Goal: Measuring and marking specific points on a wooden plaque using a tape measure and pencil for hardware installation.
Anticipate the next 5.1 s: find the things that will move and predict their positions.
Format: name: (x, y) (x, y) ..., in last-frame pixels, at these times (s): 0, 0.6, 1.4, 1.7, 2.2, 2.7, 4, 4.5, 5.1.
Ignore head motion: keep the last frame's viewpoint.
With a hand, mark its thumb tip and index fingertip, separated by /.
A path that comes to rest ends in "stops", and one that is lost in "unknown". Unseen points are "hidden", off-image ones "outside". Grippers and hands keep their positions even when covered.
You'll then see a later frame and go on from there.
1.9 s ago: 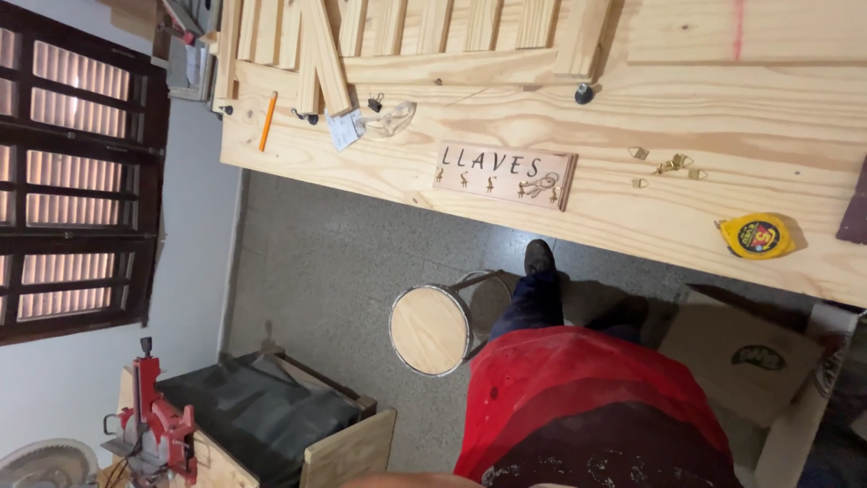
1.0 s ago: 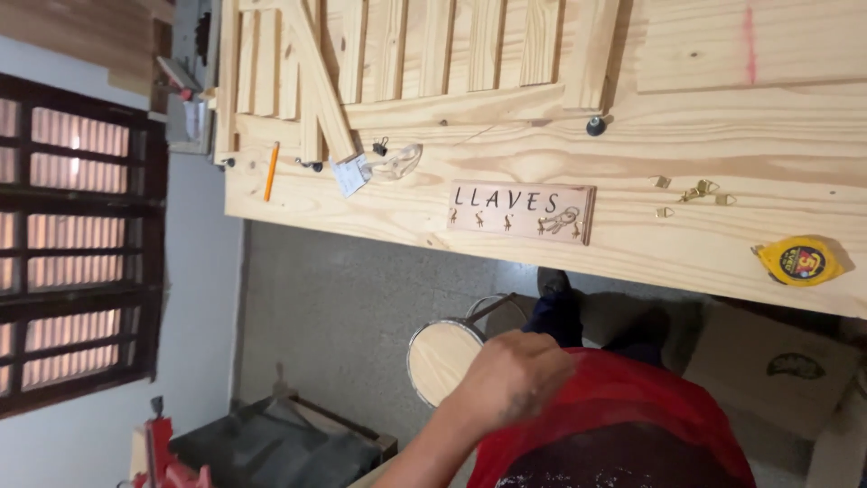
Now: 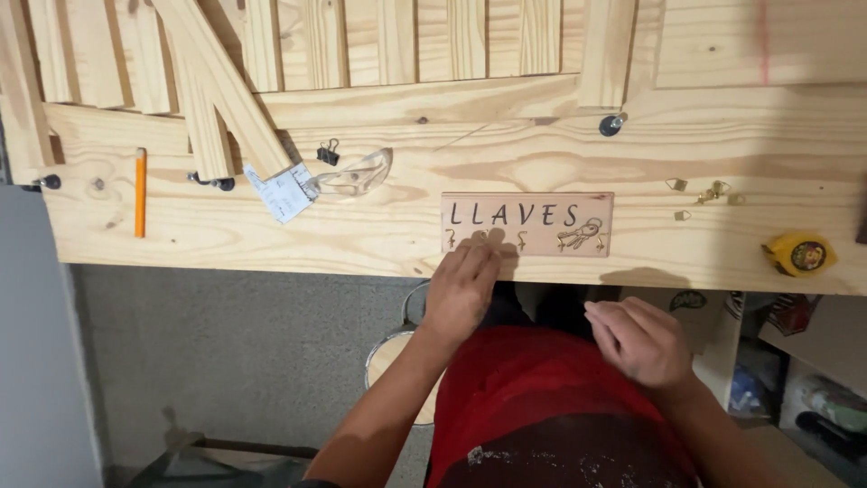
yellow tape measure: (799, 253) (799, 253) (799, 253) (799, 253) (799, 253) (799, 253) (785, 247) (695, 315) (558, 274)
small brass screw hook: (489, 237) (489, 237) (489, 237) (489, 237) (487, 239) hidden hidden (657, 248) (657, 248)
small brass screw hook: (522, 240) (522, 240) (522, 240) (522, 240) (522, 240) (524, 239) hidden (665, 231) (665, 231)
small brass screw hook: (562, 241) (562, 241) (562, 241) (562, 241) (562, 241) (562, 240) hidden (684, 242) (684, 242)
left hand: (499, 258)/(498, 256) (542, 286)/(554, 254) (492, 280)/(496, 251) (474, 278)/(474, 250) (484, 270)/(491, 247) (516, 259)/(518, 253) (659, 260)/(662, 249) (684, 316)/(714, 302) (438, 267)/(425, 270)
right hand: (589, 316)/(584, 310) (572, 305)/(583, 253) (572, 307)/(582, 255) (570, 306)/(582, 253) (560, 284)/(563, 262) (553, 257)/(550, 254) (781, 266)/(796, 231) (681, 329)/(676, 270) (642, 284)/(648, 301)

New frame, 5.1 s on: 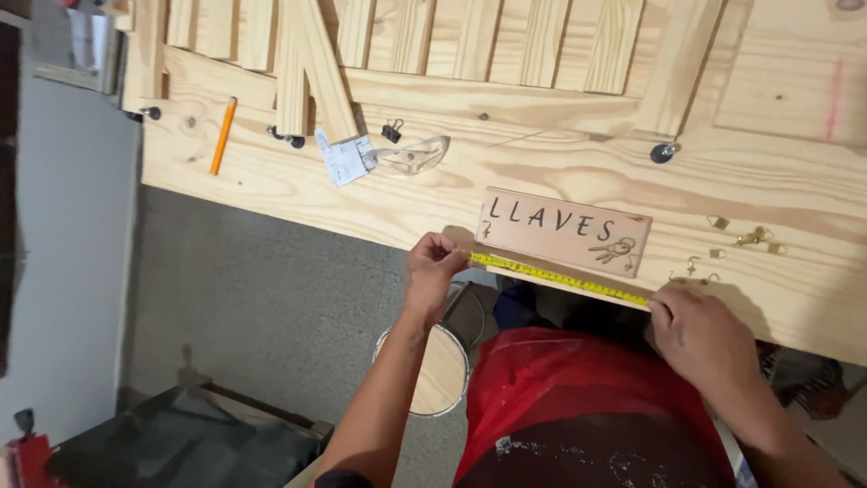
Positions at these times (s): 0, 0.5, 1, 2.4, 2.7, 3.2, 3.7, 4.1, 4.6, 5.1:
yellow tape measure: (576, 283) (549, 263) (538, 262) (550, 258) (546, 258) (549, 259) (552, 260) (553, 258) (558, 257) (561, 260)
left hand: (464, 253)/(451, 253) (460, 238)/(446, 236) (455, 242)/(448, 252) (464, 240)/(463, 239) (447, 237)/(444, 246) (462, 233)/(463, 240) (469, 240)/(467, 248) (474, 236)/(466, 246) (481, 238)/(472, 241) (478, 238)/(471, 242)
right hand: (656, 307)/(659, 326) (646, 293)/(648, 304) (633, 285)/(634, 290) (628, 277)/(642, 290) (637, 277)/(646, 300) (639, 275)/(637, 292) (639, 273)/(636, 287) (638, 273)/(636, 288) (633, 275)/(639, 285) (629, 273)/(639, 273)

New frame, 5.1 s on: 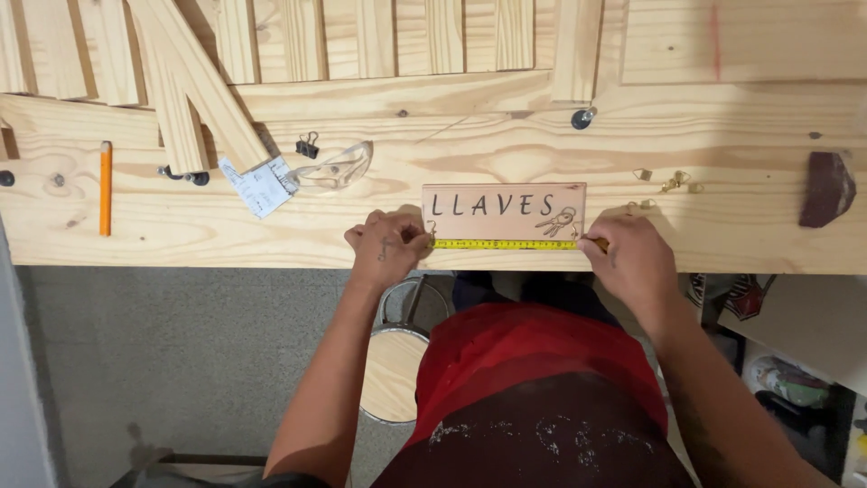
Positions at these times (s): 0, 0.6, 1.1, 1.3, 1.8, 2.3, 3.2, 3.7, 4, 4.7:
yellow tape measure: (515, 244) (518, 243) (517, 244) (519, 243) (519, 244) (525, 245) (617, 251) (626, 260) (574, 258) (561, 254)
right hand: (579, 241)/(587, 238) (587, 237)/(599, 244) (584, 235)/(599, 240) (585, 232)/(600, 240) (588, 242)/(595, 245) (602, 256)/(599, 240) (598, 253)/(620, 229) (635, 249)/(635, 234) (587, 274)/(600, 244) (557, 268)/(567, 259)

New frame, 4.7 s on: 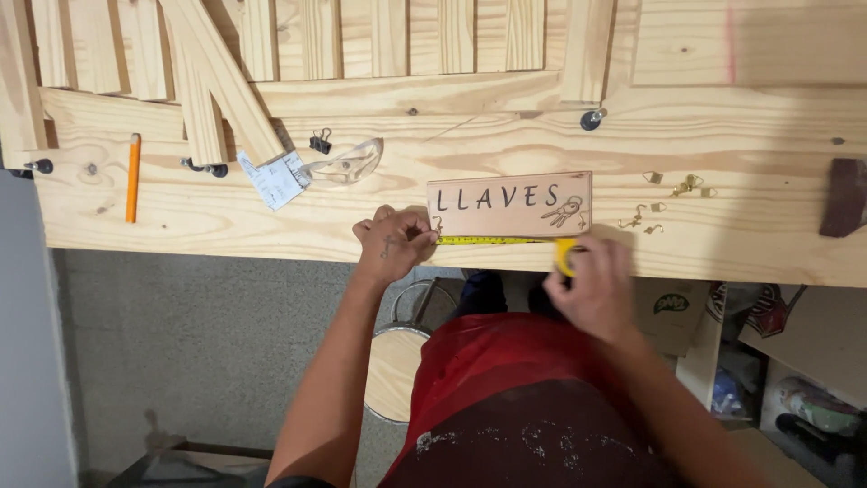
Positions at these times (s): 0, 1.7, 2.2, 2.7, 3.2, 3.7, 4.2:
yellow tape measure: (568, 256) (582, 232) (556, 233) (534, 235) (554, 232) stops
black pencil: hidden hidden hidden hidden (507, 289) (496, 263) (500, 262)

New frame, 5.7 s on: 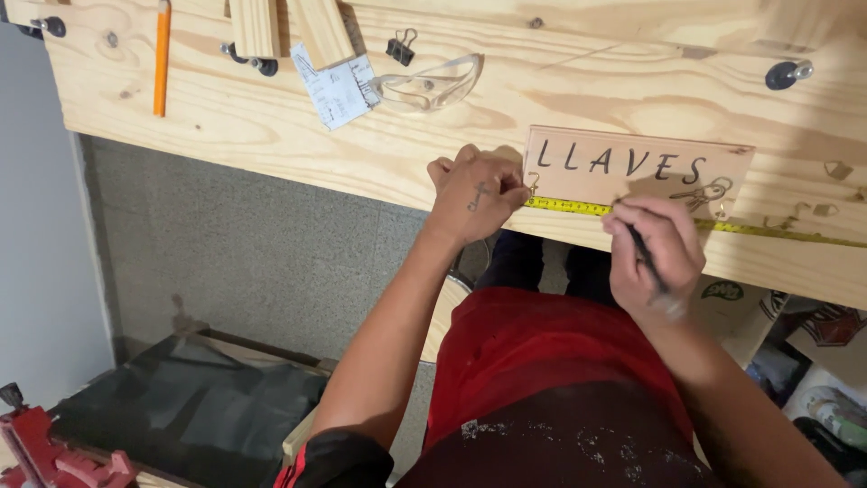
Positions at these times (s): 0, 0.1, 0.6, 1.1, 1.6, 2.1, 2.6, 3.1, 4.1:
yellow tape measure: (715, 226) (726, 228) (731, 230) (747, 233) (728, 229) (711, 229) (709, 228) (711, 228) (718, 228)
black pencil: (645, 253) (661, 225) (640, 280) (646, 269) (657, 223) (635, 214) (639, 207) stops
right hand: (618, 217)/(616, 209) (606, 214)/(615, 207) (632, 235)/(623, 239) (639, 237)/(643, 224) (604, 212)/(620, 204) (591, 205)/(602, 200) (595, 202)/(606, 197) (598, 197)/(608, 198) (597, 195)/(608, 198)

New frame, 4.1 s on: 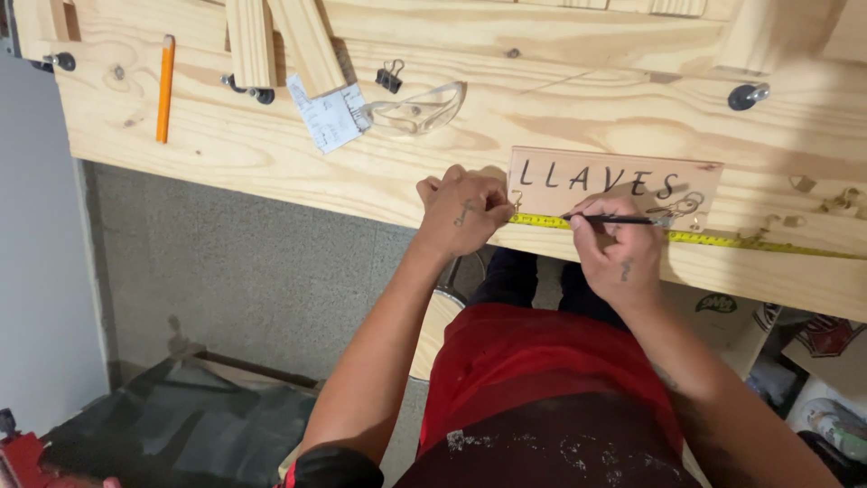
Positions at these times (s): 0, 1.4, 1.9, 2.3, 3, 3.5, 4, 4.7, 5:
yellow tape measure: (691, 237) (676, 236) (675, 236) (675, 236) (674, 241) (669, 237) stops

